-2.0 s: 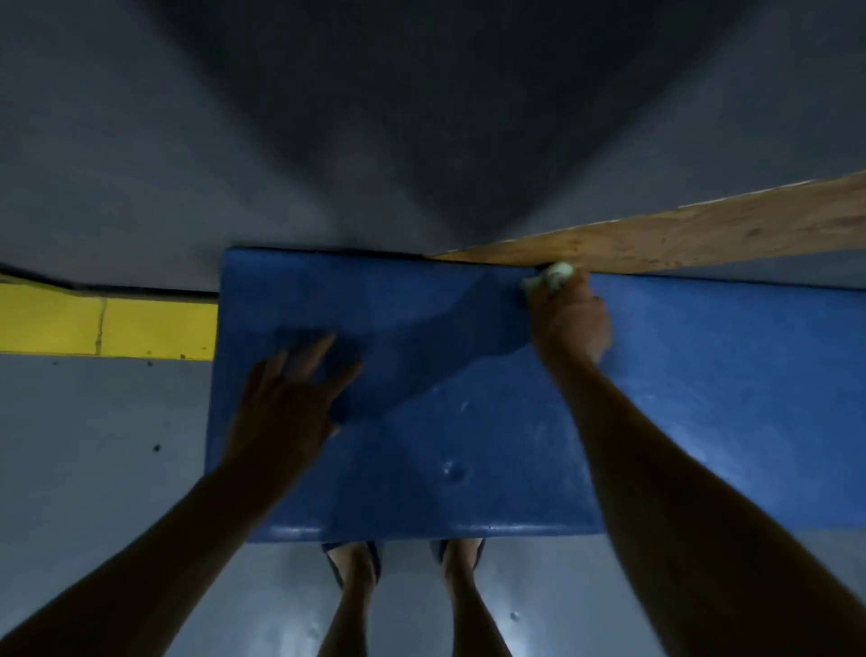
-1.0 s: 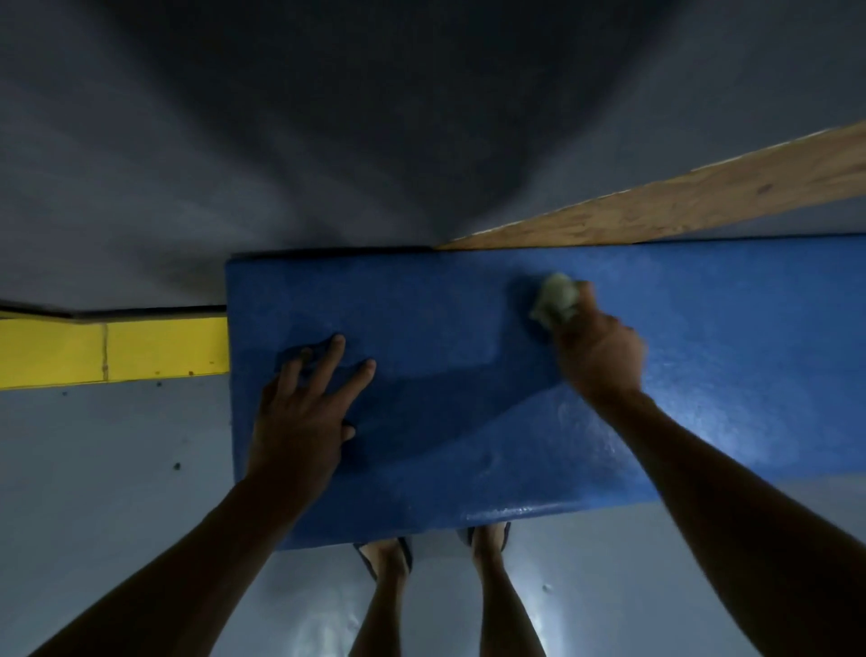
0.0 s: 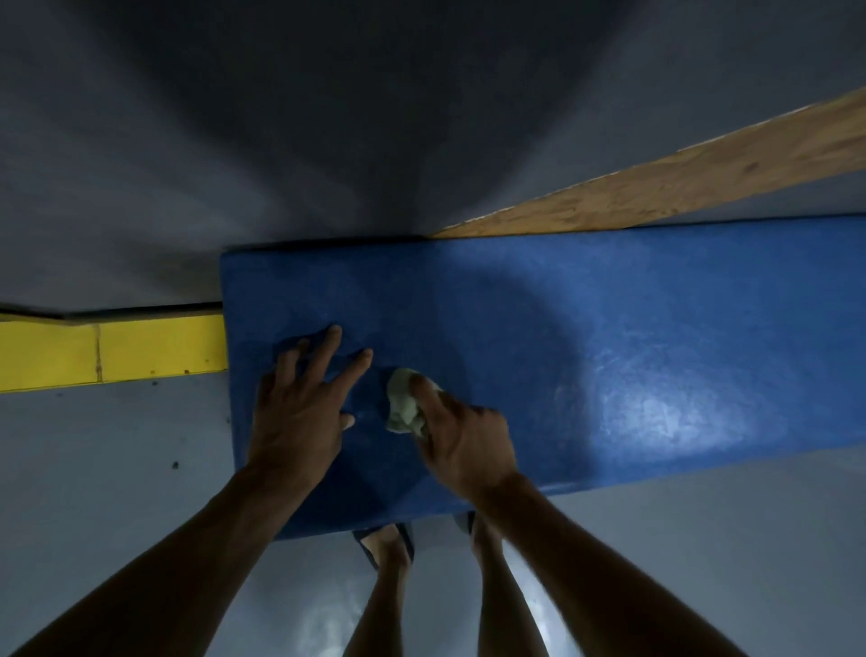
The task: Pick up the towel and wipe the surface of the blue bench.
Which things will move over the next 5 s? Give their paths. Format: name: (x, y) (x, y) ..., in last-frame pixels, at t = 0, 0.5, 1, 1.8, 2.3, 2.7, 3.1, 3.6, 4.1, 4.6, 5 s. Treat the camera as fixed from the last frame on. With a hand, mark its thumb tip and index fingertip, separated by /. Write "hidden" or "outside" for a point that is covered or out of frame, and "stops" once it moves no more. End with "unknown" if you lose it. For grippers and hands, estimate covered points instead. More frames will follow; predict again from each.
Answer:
light green towel: (405, 401) (457, 386) (549, 387) (483, 494) (522, 505) (667, 474) (650, 469) (495, 486) (409, 517) (525, 497) (461, 503)
left hand: (344, 431)/(357, 356) (344, 427)/(357, 354) (344, 428)/(359, 357) (346, 426)/(359, 363) (372, 470)/(392, 421) (374, 467)/(393, 422) (378, 473)/(394, 419) (370, 491)/(386, 435) (279, 511)/(294, 454) stops
right hand: (417, 426)/(416, 380) (460, 412)/(481, 369) (547, 402)/(574, 380) (500, 521)/(492, 477) (518, 533)/(533, 491) (664, 494)/(689, 474) (656, 484)/(672, 448) (510, 496)/(503, 452) (415, 543)/(420, 499) (513, 516)/(542, 493) (472, 524)/(479, 482)

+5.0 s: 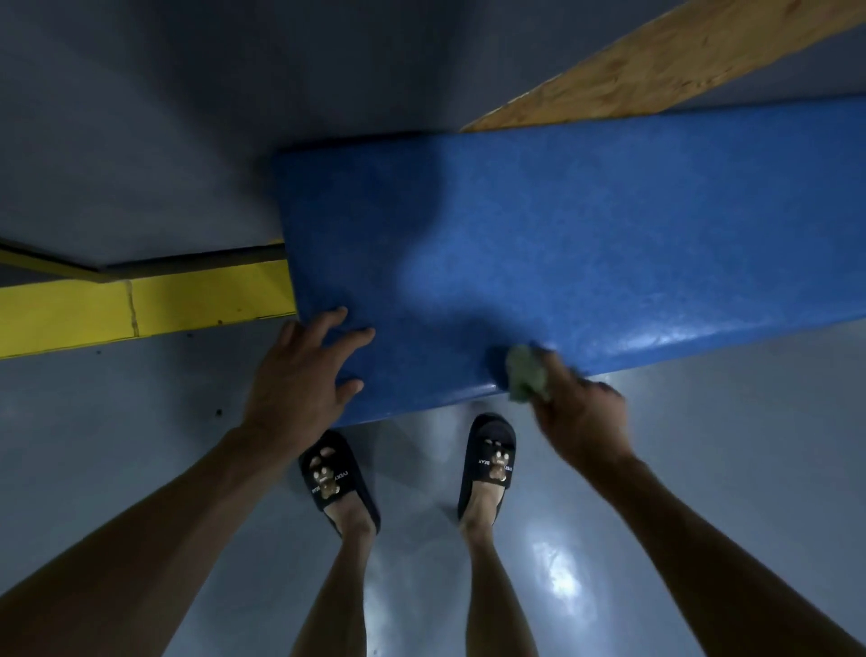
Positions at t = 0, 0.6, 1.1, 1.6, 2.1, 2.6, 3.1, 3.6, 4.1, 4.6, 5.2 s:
light green towel: (525, 373) (513, 335) (452, 321) (405, 312) (394, 294) (375, 253) (369, 209) (463, 136) (476, 135) (315, 157) (251, 159)
left hand: (359, 384)/(366, 329) (357, 382)/(363, 328) (358, 378)/(363, 325) (358, 378)/(364, 326) (355, 374)/(364, 326) (339, 350)/(342, 275) (339, 340)/(346, 266) (341, 330)/(348, 259) (342, 320)/(346, 252) (340, 346)/(346, 276) (338, 320)/(345, 252)
right hand: (537, 391)/(541, 349) (523, 344)/(533, 318) (465, 333)/(472, 298) (418, 326)/(416, 286) (412, 313)/(405, 273) (388, 269)/(385, 233) (385, 223)/(378, 185) (453, 143)/(487, 123) (476, 141)/(505, 130) (319, 166)/(336, 132) (255, 170)/(273, 149)

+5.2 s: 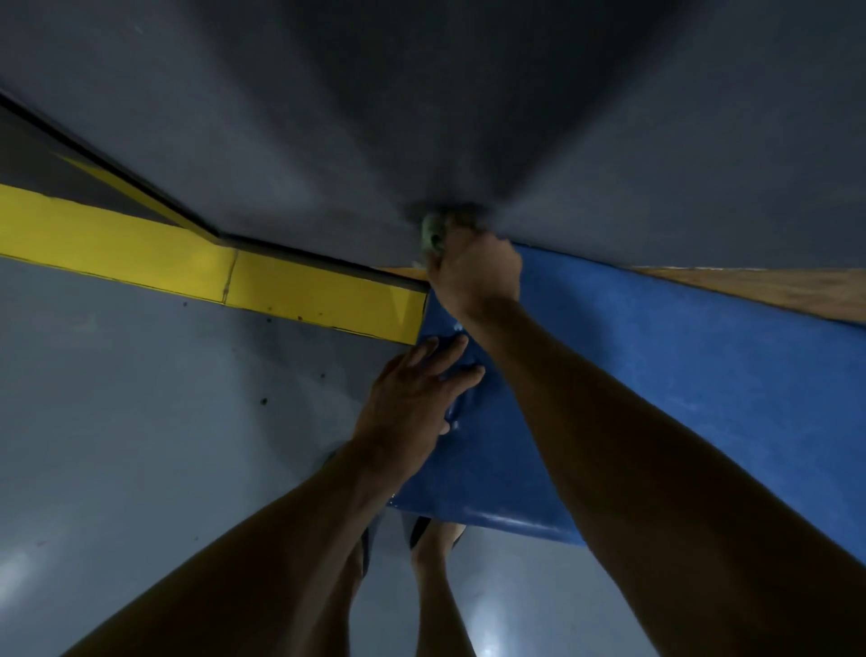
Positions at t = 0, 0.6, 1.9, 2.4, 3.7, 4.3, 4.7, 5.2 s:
light green towel: (434, 234) (430, 252) (440, 355) (438, 370) (420, 440) (465, 414) (460, 398) (552, 452)
left hand: (451, 415)/(486, 354) (448, 416)/(478, 357) (414, 444)/(425, 405) (386, 420)/(405, 408) (341, 442)/(361, 427) (367, 437)/(397, 415) (388, 435)/(419, 390) (389, 430)/(428, 393)
right hand: (435, 247)/(456, 230) (434, 261)/(436, 233) (450, 376)/(449, 340) (441, 399)/(452, 358) (428, 458)/(416, 415) (477, 433)/(481, 393) (462, 425)/(485, 388) (545, 473)/(581, 455)

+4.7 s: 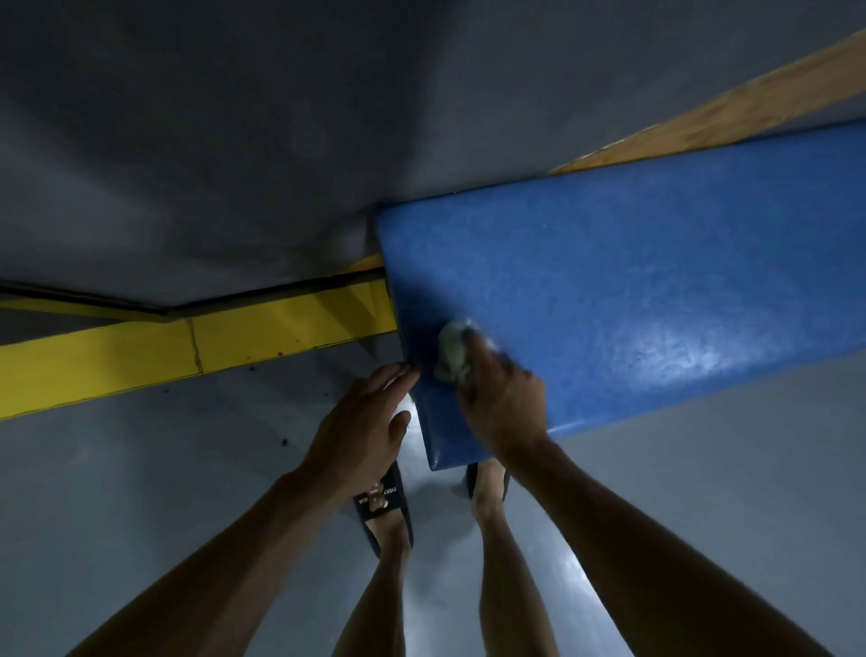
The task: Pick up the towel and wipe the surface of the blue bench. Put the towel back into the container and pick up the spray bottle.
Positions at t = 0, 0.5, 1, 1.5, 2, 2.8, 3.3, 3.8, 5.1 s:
light green towel: (453, 351) (546, 359) (612, 371) (629, 407) (487, 424) (402, 379) (505, 601) hidden hidden
left hand: (407, 410)/(416, 361) (406, 406)/(425, 360) (410, 407)/(426, 361) (407, 413)/(423, 364) (388, 455)/(390, 393) (341, 559)/(353, 498) outside/(446, 631) unknown
right hand: (465, 373)/(470, 333) (551, 379)/(573, 351) (608, 391)/(634, 376) (627, 425)/(652, 401) (514, 451)/(509, 409) (410, 403)/(407, 370) (504, 645)/outside unknown

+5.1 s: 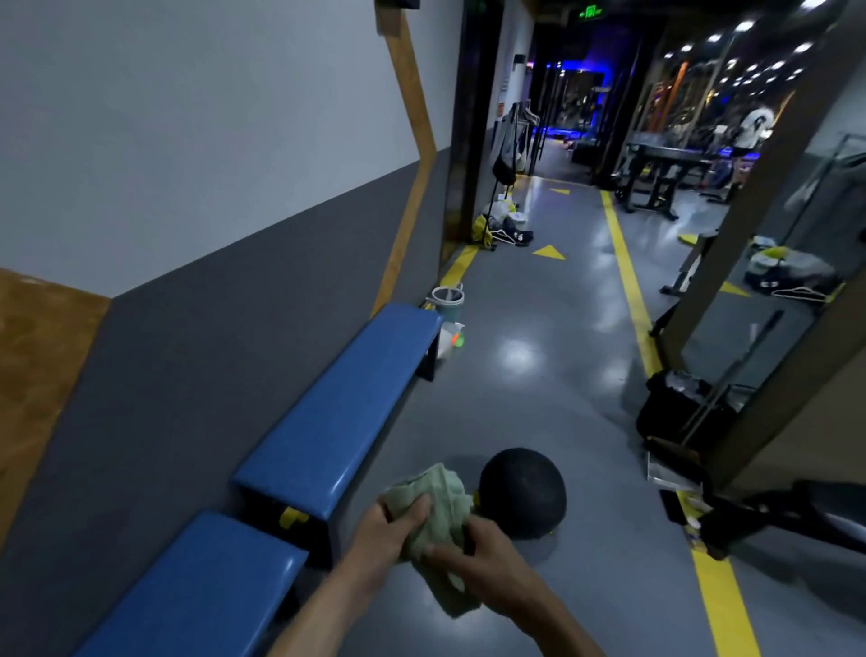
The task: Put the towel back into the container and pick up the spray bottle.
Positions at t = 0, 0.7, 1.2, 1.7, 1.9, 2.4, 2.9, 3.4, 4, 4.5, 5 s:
light green towel: (436, 528) (452, 340) (437, 285) (444, 265) (450, 267) (454, 306) (434, 328) stops
translucent teal spray bottle with grey head: hidden (431, 314) (431, 314) (431, 314) (431, 314) (431, 314) (431, 314) (429, 311) (432, 264) (435, 258) (436, 258)
left hand: (439, 496)/(434, 490) (451, 304)/(447, 306) (436, 257)/(434, 258) (434, 240)/(434, 241) (435, 246)/(437, 246) (439, 276)/(438, 277) (428, 299)/(429, 296) (422, 298)/(424, 296) (429, 247)/(427, 247) (425, 239)/(425, 238) (421, 240)/(422, 242)
right hand: (426, 550)/(427, 527) (464, 312)/(463, 317) (444, 258)/(444, 258) (448, 239)/(445, 232) (455, 241)/(455, 239) (456, 279)/(457, 283) (435, 299)/(437, 296) (429, 299)/(431, 301) (430, 253)/(428, 252) stops

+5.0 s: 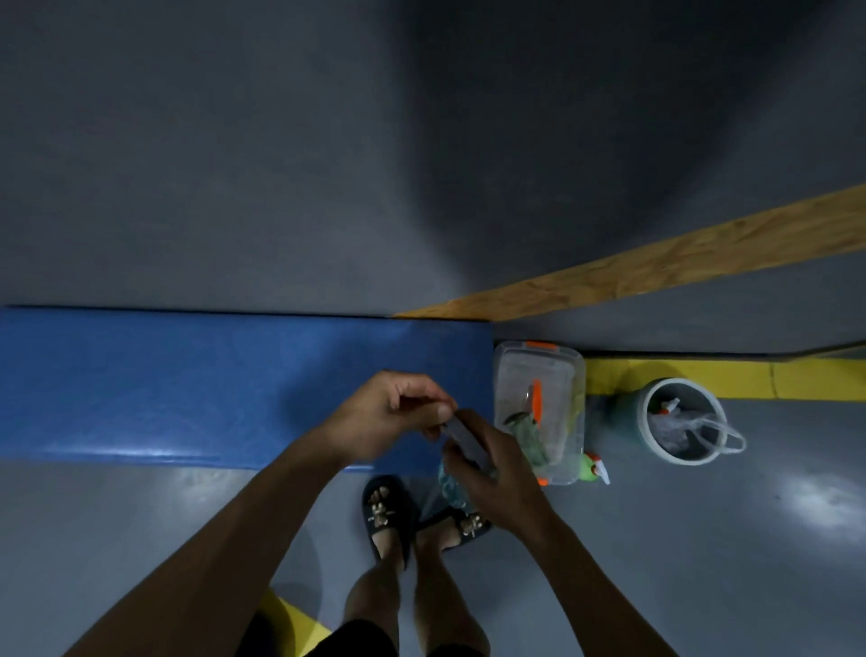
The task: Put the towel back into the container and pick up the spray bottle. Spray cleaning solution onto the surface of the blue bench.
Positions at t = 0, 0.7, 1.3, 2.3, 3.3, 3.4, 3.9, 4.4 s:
translucent teal spray bottle with grey head: (459, 474) (456, 511) (581, 570) (589, 525) (508, 570) (505, 583) (497, 548) (465, 453)
left hand: (447, 410)/(453, 411) (426, 415)/(402, 444) (405, 484)/(415, 498) (401, 538)/(418, 548) outside outside outside (238, 544)/(260, 551)
right hand: (448, 444)/(441, 429) (414, 468)/(409, 458) (541, 515)/(539, 526) (547, 476)/(542, 473) (450, 537)/(455, 535) (448, 547)/(449, 541) (445, 496)/(444, 500) (417, 408)/(421, 413)

